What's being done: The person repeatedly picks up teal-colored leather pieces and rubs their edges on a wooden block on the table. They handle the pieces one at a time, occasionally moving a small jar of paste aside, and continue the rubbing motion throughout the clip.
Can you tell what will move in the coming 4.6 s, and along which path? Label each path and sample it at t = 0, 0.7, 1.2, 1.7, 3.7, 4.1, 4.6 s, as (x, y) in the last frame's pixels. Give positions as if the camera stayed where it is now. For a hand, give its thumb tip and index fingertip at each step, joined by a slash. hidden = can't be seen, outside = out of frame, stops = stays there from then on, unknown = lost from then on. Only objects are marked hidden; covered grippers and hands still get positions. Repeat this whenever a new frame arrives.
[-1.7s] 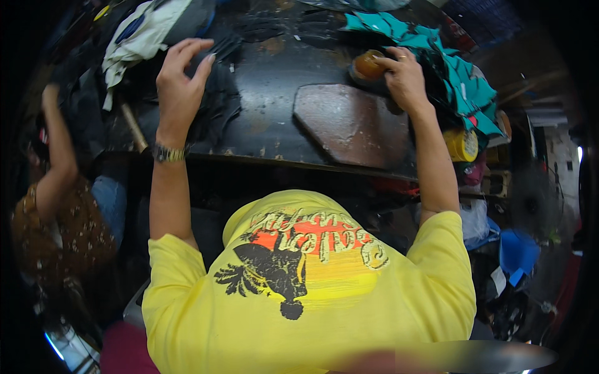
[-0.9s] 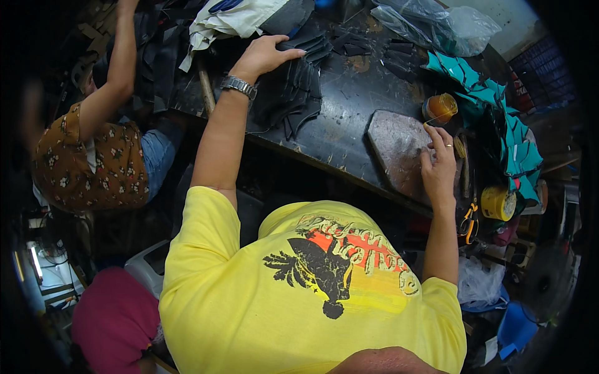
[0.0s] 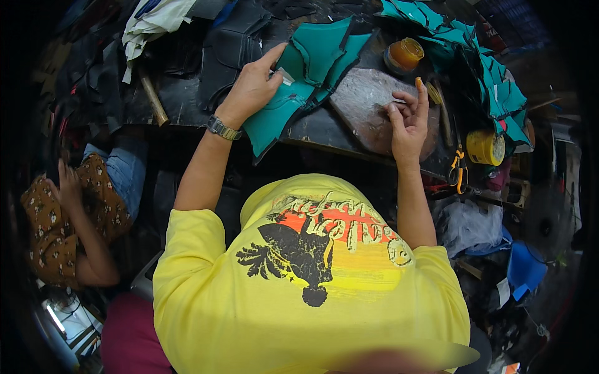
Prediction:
teal leather piece with black trim: (292, 86) (330, 135) (325, 141) (327, 140) (356, 71) (357, 67) (404, 101)
teal leather piece with black trim: (323, 77) (311, 76) stops
left hand: (277, 76)/(281, 50) (331, 115)/(361, 82) (324, 124)/(354, 99) (324, 124)/(353, 99) (349, 85)/(356, 51) (348, 81)/(356, 47) (392, 132)/(409, 98)
right hand: (389, 108)/(416, 81) (416, 103)/(432, 88) (381, 100)/(386, 82) (378, 117)/(380, 99) (378, 133)/(374, 114) (385, 151)/(382, 133) (423, 101)/(457, 70)

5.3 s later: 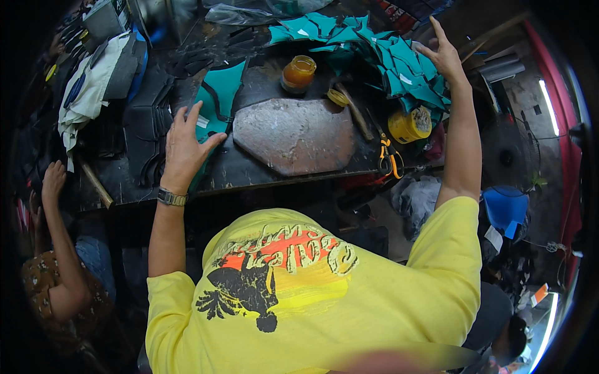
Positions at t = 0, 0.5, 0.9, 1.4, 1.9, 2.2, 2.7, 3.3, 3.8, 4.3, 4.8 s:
teal leather piece with black trim: (212, 117) (212, 116) (234, 142) (237, 162) (239, 163) (240, 163) (239, 163) (224, 92) (241, 91) stops
left hand: (217, 133)/(198, 102) (226, 146)/(208, 110) (242, 167)/(246, 125) (246, 186)/(255, 148) (247, 185)/(255, 148) (248, 187)/(255, 148) (250, 186)/(240, 144) (237, 130)/(232, 107) (256, 127)/(243, 98) stops
right hand: (417, 47)/(427, 17) (325, 71)/(310, 57) (324, 69)/(316, 49) (295, 123)/(291, 108) (283, 133)/(283, 111) (280, 144)/(277, 127) (277, 134)/(280, 113) (313, 78)/(315, 61) (301, 107)/(303, 95) (277, 140)/(270, 121) (289, 165)/(279, 148)

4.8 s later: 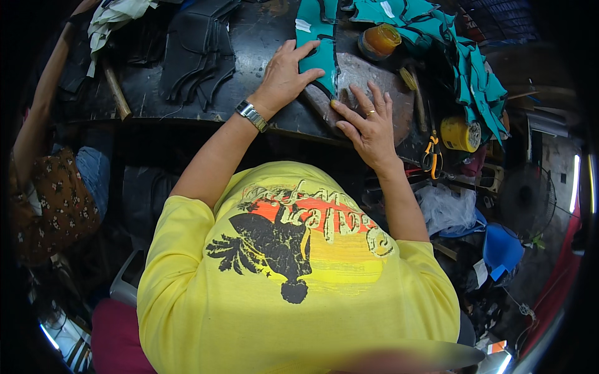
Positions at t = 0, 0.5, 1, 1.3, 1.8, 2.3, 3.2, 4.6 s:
teal leather piece with black trim: (316, 33) (400, 75) (490, 78) (479, 83) stops
teal leather piece with black trim: hidden hidden hidden hidden hidden hidden (207, 33) (297, 128)
left hand: (320, 72)/(317, 42) (351, 117)/(374, 89) (319, 106)/(330, 81) (312, 109)/(319, 91) (314, 110)/(318, 94) (316, 109)/(319, 95) (224, 15)/(198, 1) (303, 101)/(325, 78)
right hand: (339, 125)/(335, 104) (407, 89)/(448, 72) (495, 82)/(521, 92) (486, 82)/(522, 84) (402, 55)/(390, 33) (392, 65)/(398, 36) (358, 90)/(367, 66) (346, 96)/(356, 75)

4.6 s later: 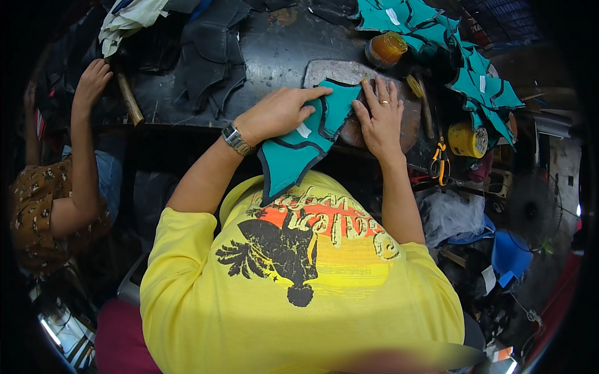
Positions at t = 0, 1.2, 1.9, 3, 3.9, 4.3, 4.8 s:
teal leather piece with black trim: (307, 136) (333, 68) (334, 54) (339, 52) (482, 83) stops
left hand: (313, 110)/(333, 86) (332, 80)/(332, 54) (327, 78)/(328, 38) (327, 75)/(333, 38) (324, 84)/(336, 76) stops
right hand: (355, 104)/(364, 83) (404, 61)/(404, 40) (378, 94)/(379, 81) (381, 125)/(390, 100) (500, 93)/(512, 78) (479, 72)/(491, 53) (408, 61)/(394, 38)

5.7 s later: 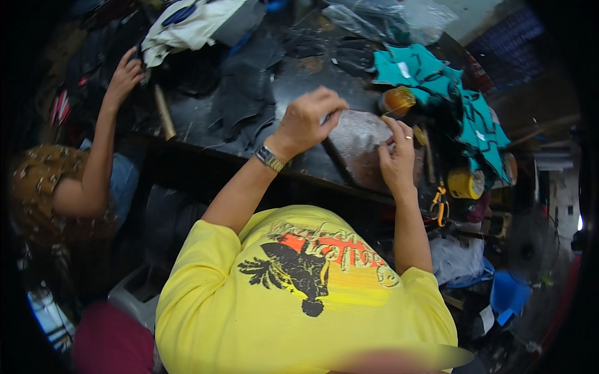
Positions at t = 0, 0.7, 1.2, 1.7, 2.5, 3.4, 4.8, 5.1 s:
teal leather piece with black trim: hidden (239, 83) (307, 122) (324, 169) (323, 170) (339, 106) (351, 102) (399, 142)
left hand: (335, 110)/(342, 104) (234, 55)/(227, 43) (287, 102)/(298, 63) (318, 152)/(343, 141) (316, 153)/(340, 146) (343, 122)/(336, 93) (348, 104)/(353, 84) (383, 156)/(400, 138)
right hand: (385, 145)/(385, 119) (380, 144)/(397, 122) (398, 140)/(403, 124) (368, 138)/(376, 123) (365, 164)/(366, 149) (408, 117)/(416, 100) (360, 190)/(382, 157) (406, 147)/(454, 131)

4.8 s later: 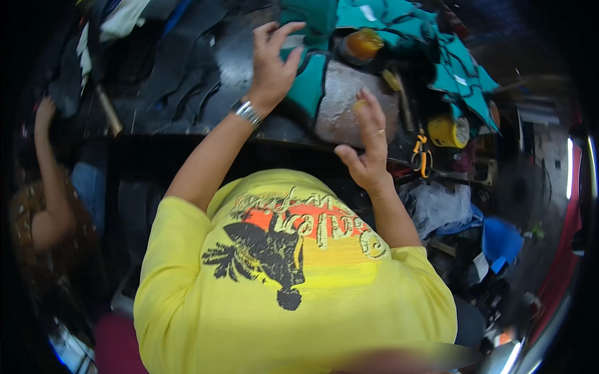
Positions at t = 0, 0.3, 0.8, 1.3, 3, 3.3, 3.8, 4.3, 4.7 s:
teal leather piece with black trim: (307, 49) (367, 85) (461, 71) stops
left hand: (303, 51)/(305, 28) (349, 103)/(367, 81) (286, 90)/(290, 75) (262, 88)/(342, 112) (135, 279)/(139, 283) (115, 226)/(122, 230) (53, 108)/(54, 97) (68, 76)/(72, 64) (78, 80)/(79, 69)
right hand: (328, 144)/(348, 105) (376, 91)/(433, 72) (476, 74)/(508, 87) (367, 91)/(414, 65) (356, 85)/(386, 64) (356, 85)/(384, 63) (353, 87)/(379, 63) (350, 87)/(373, 62) (347, 92)/(371, 67)

